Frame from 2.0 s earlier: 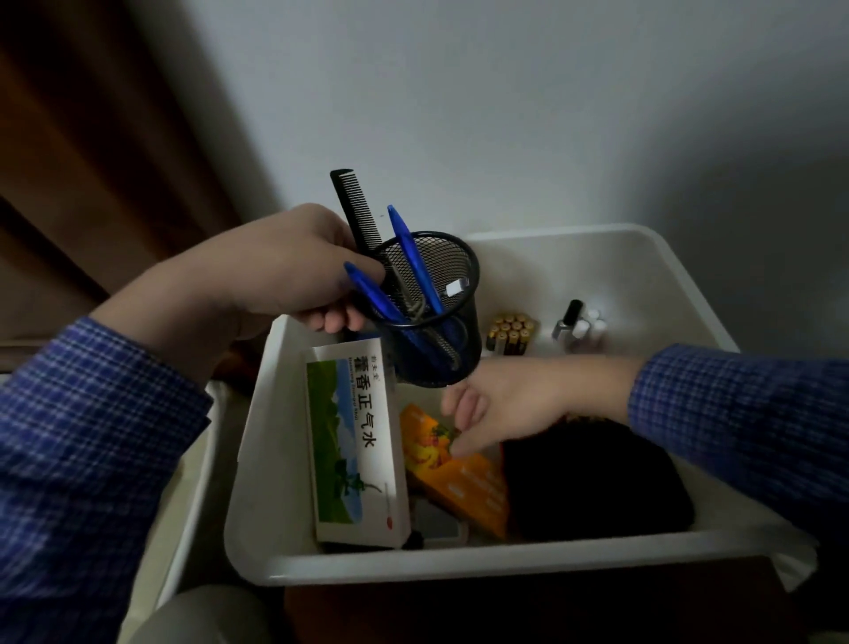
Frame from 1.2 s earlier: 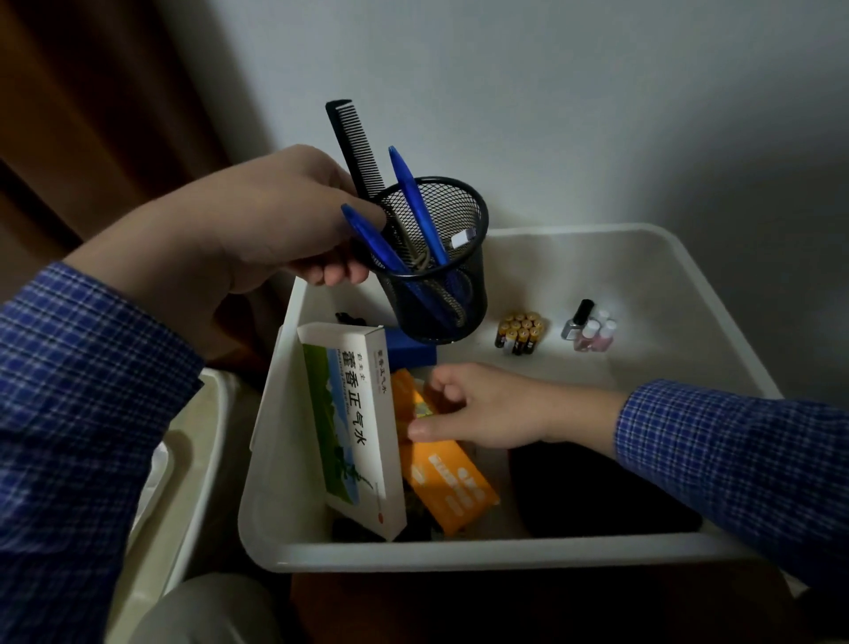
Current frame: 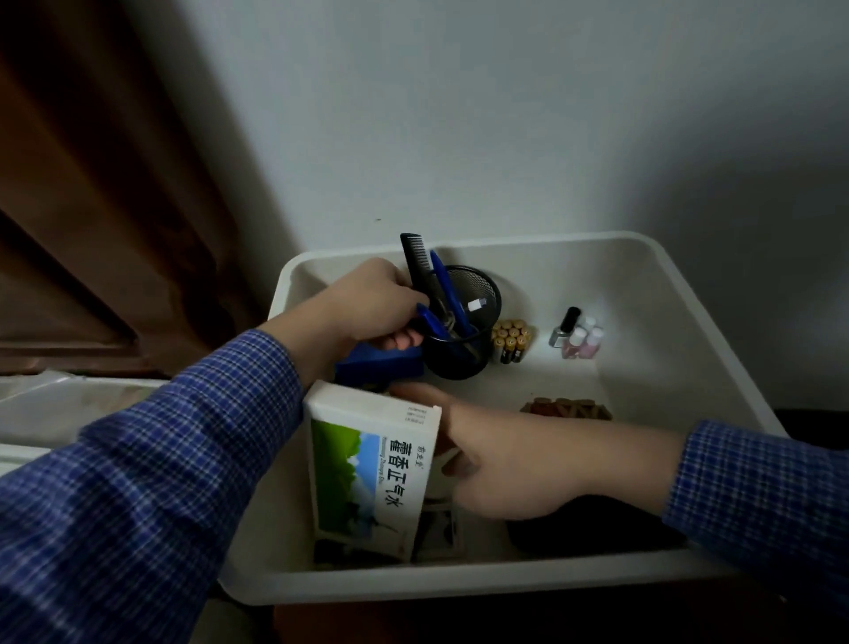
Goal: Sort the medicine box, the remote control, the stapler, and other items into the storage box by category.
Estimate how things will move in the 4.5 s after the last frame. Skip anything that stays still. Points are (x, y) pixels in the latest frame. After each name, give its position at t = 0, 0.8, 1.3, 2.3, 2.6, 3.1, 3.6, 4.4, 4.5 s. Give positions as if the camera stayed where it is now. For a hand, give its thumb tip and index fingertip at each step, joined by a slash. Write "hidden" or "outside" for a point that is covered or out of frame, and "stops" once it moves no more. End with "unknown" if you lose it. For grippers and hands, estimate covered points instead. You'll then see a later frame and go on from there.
black mesh pen holder with pens and comb: (459, 323) (475, 320) (463, 323) (433, 286) (430, 277) (428, 281) (433, 284) (445, 302) (444, 302)
white and green medicine box: (370, 471) (355, 456) stops
black and gold battery: hidden hidden (475, 375) (478, 343) (479, 334) (476, 342) (489, 334) (487, 343) (487, 343)
left hand: (414, 309)/(428, 329) (426, 302)/(440, 317) (418, 300)/(430, 316) (380, 263)/(394, 281) (379, 257)/(393, 270) (375, 260)/(389, 277) (381, 266)/(392, 282) (396, 282)/(408, 301) (396, 283)/(407, 301)
right hand: (442, 493)/(381, 400) (362, 458)/(359, 438) (388, 454)/(428, 461) (482, 389)/(472, 386) (498, 329)/(493, 325) (472, 336)/(499, 340) (487, 338)/(506, 337) (502, 368)/(530, 374) (489, 366)/(514, 365)

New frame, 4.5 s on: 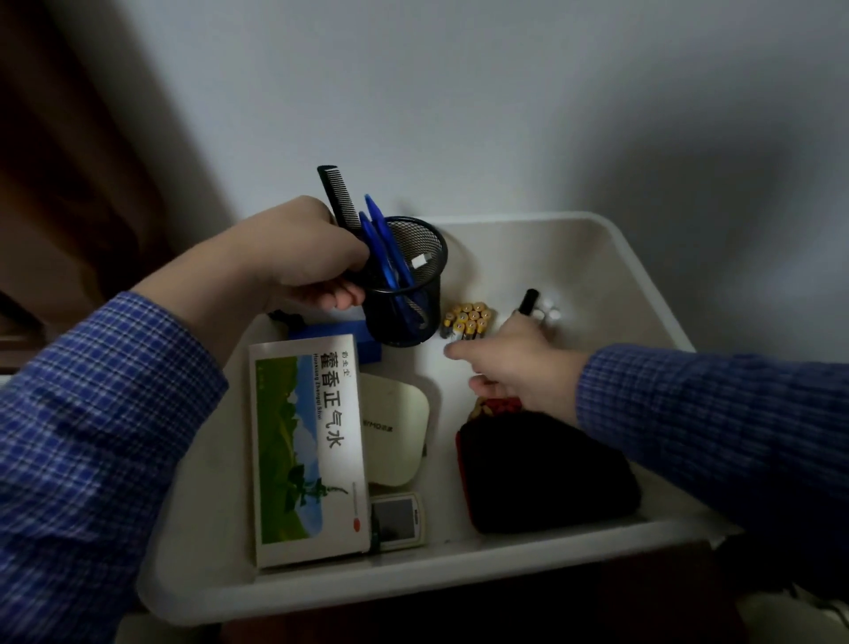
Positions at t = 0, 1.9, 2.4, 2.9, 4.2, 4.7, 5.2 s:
black mesh pen holder with pens and comb: (402, 283) (402, 285) (399, 280) (402, 281) (418, 331) stops
left hand: (350, 262)/(363, 282) (353, 270)/(370, 286) (351, 262)/(369, 281) (356, 263)/(374, 281) (378, 314)/(389, 326) (362, 346)/(347, 358) (316, 376)/(322, 368)

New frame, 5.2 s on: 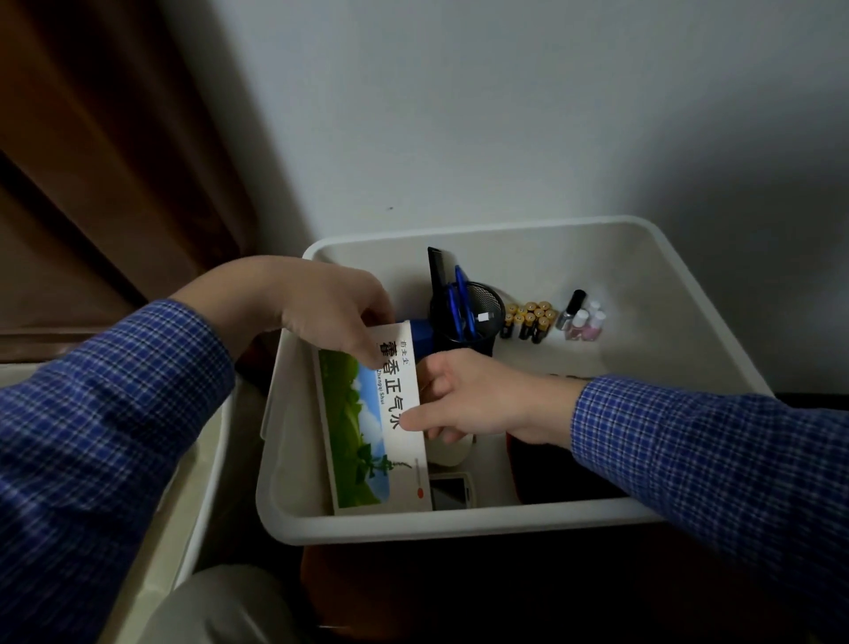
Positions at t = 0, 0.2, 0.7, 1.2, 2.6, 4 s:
white and green medicine box: (373, 420) (377, 413) (512, 350) (524, 335) (595, 455) (595, 455)
orange box: hidden hidden (382, 435) (389, 395) (597, 440) (598, 424)
left hand: (384, 362)/(388, 357) (394, 356)/(384, 350) (397, 395)/(405, 363) (388, 370)/(398, 341) (390, 501)/(382, 496) (369, 500)/(397, 490)
right hand: (400, 419)/(395, 393) (409, 411)/(399, 384) (530, 343)/(530, 338) (546, 315)/(524, 308) (570, 435)/(527, 385) (420, 485)/(422, 485)

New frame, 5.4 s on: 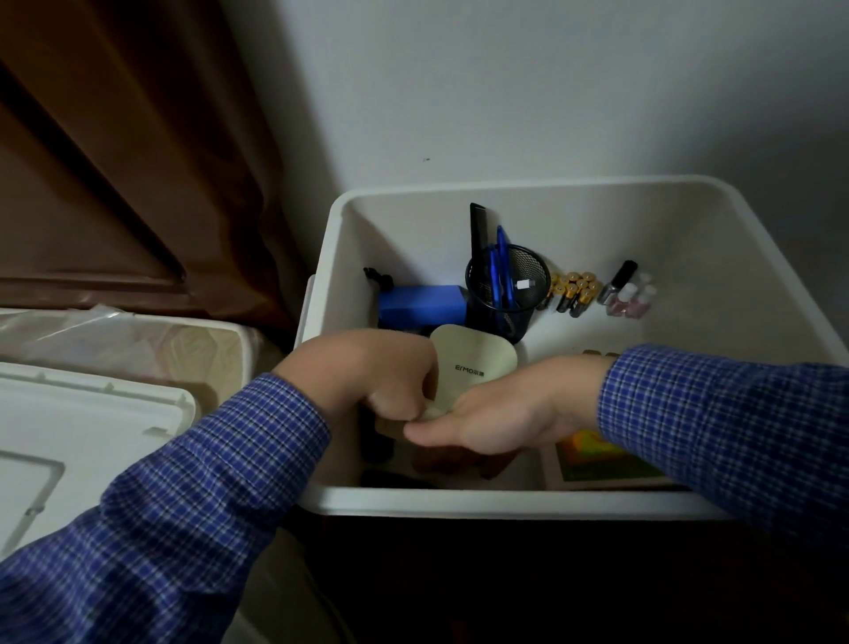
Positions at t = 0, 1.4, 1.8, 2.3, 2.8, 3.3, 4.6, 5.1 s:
white remote control: (427, 416) (468, 401) (480, 397) (586, 320) (703, 393) (639, 420) stops
small dark green bottle: hidden (527, 264) (534, 288) stops
pale green square case: (470, 368) (470, 368) (470, 368) (470, 368) (470, 368) (470, 368) (702, 355) (721, 393)
left hand: (414, 408)/(423, 415) (465, 364)/(462, 378) (472, 348)/(458, 372) (506, 284)/(520, 301) (647, 380)/(632, 392) (419, 300)/(438, 301) (500, 361)/(479, 374) (389, 351)/(393, 348)
right hand: (402, 433)/(413, 464) (518, 267)/(515, 257) (553, 264)/(542, 252) (629, 340)/(636, 372) (642, 401)/(636, 403) (522, 339)/(519, 332) (719, 447)/(608, 290) (629, 333)/(624, 351)

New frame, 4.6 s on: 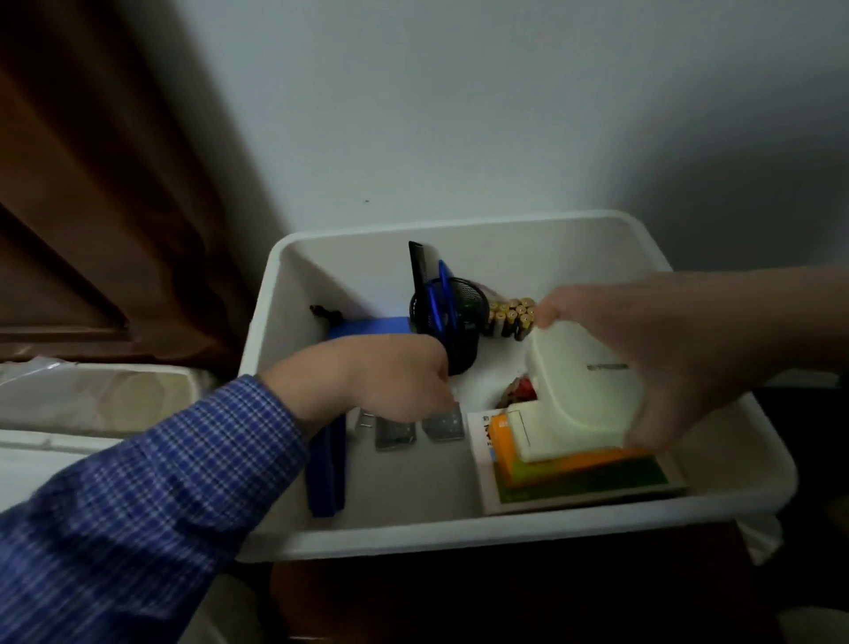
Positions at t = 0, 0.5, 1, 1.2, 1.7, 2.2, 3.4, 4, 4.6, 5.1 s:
pale green square case: (604, 378) (623, 412) stops
blue stapler: (326, 465) (323, 453) (324, 465) (326, 472) (338, 467) (407, 330) (508, 274) (506, 287) (533, 271) (584, 221)
small clear packets of metal parts: (419, 428) (419, 428) (419, 428) (419, 428) (419, 428) (419, 428) (425, 427) (441, 429) (440, 445) (534, 325)
left hand: (435, 392)/(416, 406) (334, 387)/(335, 385) (325, 446)/(332, 416) (336, 460)/(326, 423) (345, 469)/(331, 426) (391, 319)/(378, 323) (406, 407)/(416, 395) (437, 403)/(436, 401) (438, 416)/(440, 413) (516, 303)/(508, 309)
right hand: (621, 464)/(524, 322) (531, 364)/(546, 376) (510, 292)/(551, 342) (505, 287)/(542, 339) (528, 293)/(530, 318) (509, 283)/(494, 262) (489, 310)/(498, 289) (485, 325)/(493, 302) (509, 299)/(516, 282) (552, 244)/(570, 240)

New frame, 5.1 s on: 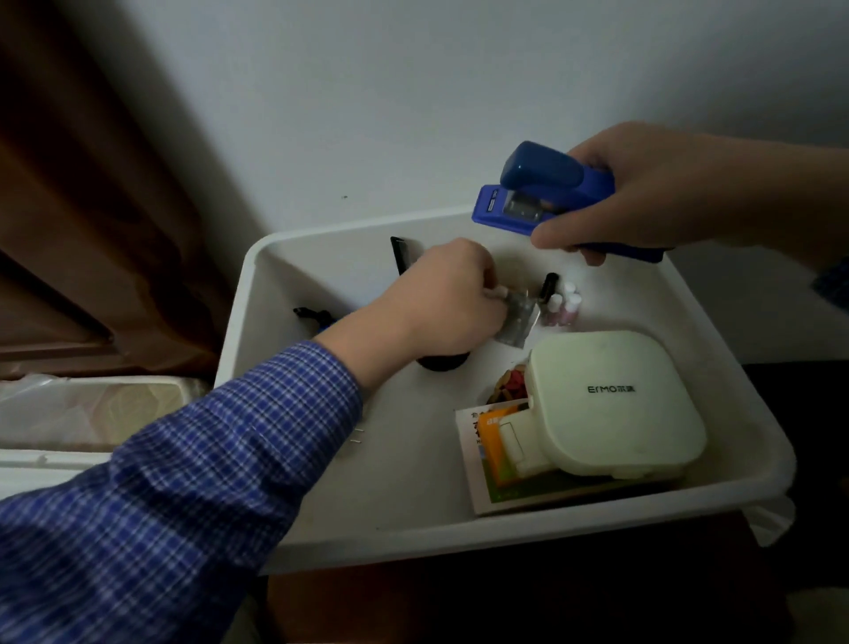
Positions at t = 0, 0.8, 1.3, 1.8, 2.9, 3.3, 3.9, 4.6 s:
white remote control: (527, 442) (527, 442) (527, 442) (527, 442) (527, 442) (527, 442) (527, 442) (640, 264)
pale green square case: (614, 401) (614, 401) (614, 401) (482, 336) (367, 330) (402, 343) (405, 330) (503, 324)
blue stapler: (557, 206) (625, 231) (613, 234) (615, 200) (526, 302) (538, 369) (538, 380) hidden
small clear packets of metal parts: (515, 317) (584, 292) (569, 284) (547, 238) (547, 345) hidden hidden hidden
left hand: (498, 295)/(489, 302) (581, 269)/(575, 284) (588, 386)/(575, 367) (440, 309)/(453, 310) (335, 282)/(360, 284) (369, 299)/(392, 299) (365, 295)/(398, 292) (451, 291)/(475, 300)
right hand: (527, 232)/(547, 227) (614, 303)/(615, 288) (588, 295)/(601, 279) (577, 253)/(572, 242) (551, 325)/(553, 314) (540, 378)/(547, 368) (583, 463)/(520, 397) (629, 305)/(640, 289)

